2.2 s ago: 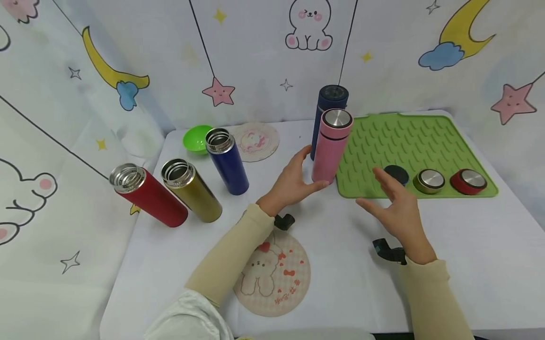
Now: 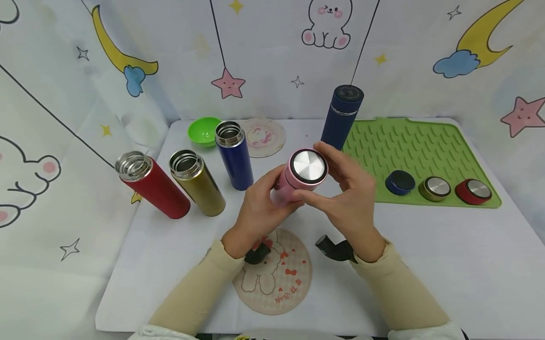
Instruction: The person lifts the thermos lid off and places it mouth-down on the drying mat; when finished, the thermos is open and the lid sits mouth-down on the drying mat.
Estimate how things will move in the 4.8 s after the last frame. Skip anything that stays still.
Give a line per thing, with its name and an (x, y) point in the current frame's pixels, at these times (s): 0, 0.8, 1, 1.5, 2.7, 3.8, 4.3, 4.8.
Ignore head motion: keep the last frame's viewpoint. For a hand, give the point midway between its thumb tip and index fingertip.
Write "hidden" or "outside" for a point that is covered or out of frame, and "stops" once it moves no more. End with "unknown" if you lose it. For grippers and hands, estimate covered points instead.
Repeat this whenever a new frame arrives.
pink thermos body: (289, 186) (288, 204) (289, 204) (294, 189) (292, 191) (287, 199) (296, 187) (281, 163)
pink lid with steel top: (307, 168) (318, 202) (319, 202) (322, 181) (325, 188) (324, 203) (343, 190) (351, 176)
left hand: (298, 185) (302, 204) (304, 205) (305, 189) (301, 192) (301, 201) (298, 190) (284, 164)
right hand: (308, 169) (315, 200) (317, 201) (322, 179) (318, 182) (312, 201) (333, 188) (343, 175)

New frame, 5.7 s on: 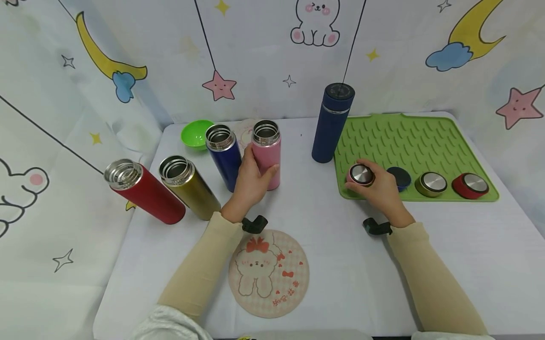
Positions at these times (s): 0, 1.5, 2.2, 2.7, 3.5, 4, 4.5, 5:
matte navy thermos body: (329, 134) (329, 134) (329, 134) (332, 132) (332, 132) (328, 145) (320, 186) (293, 190)
navy lid with dark glossy top: (339, 95) (339, 95) (339, 95) (340, 96) (339, 97) (336, 108) (330, 154) (313, 172)
left hand: (268, 154) (263, 178) (316, 162) (329, 128) (334, 116) (332, 128) (327, 171) (307, 182)
right hand: (355, 173) (360, 172) (369, 185) (359, 195) (361, 198) (359, 199) (371, 179) (314, 173)

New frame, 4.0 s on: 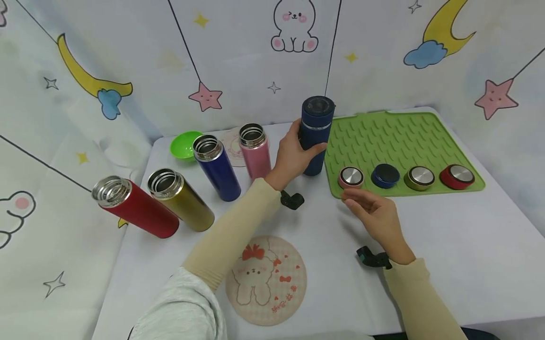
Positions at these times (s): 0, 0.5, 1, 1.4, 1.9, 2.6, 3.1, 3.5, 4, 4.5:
matte navy thermos body: (313, 146) (308, 186) (283, 191) (280, 195) (279, 206) (285, 193) (281, 205) (280, 197) (284, 190) (281, 195)
navy lid with dark glossy top: (318, 110) (314, 155) (298, 173) (297, 179) (303, 200) (303, 180) (305, 198) (301, 180) (303, 172) (301, 182)
left hand: (317, 130) (314, 172) (295, 184) (293, 190) (297, 204) (295, 189) (299, 202) (295, 192) (291, 184) (293, 192)
right hand: (348, 197) (357, 177) (300, 175) (294, 179) (299, 199) (297, 177) (297, 199) (301, 181) (298, 168) (295, 182)

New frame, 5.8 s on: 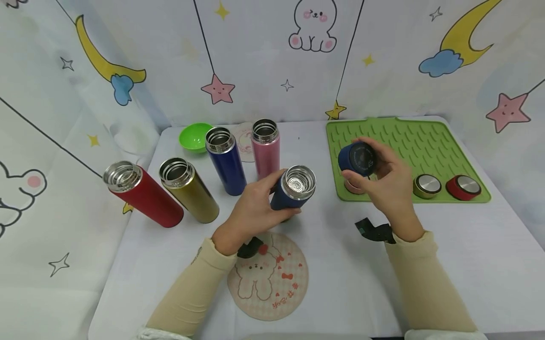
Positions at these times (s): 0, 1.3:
navy lid with dark glossy top: (358, 159) (427, 155)
left hand: (297, 192) (285, 183)
right hand: (353, 157) (430, 149)

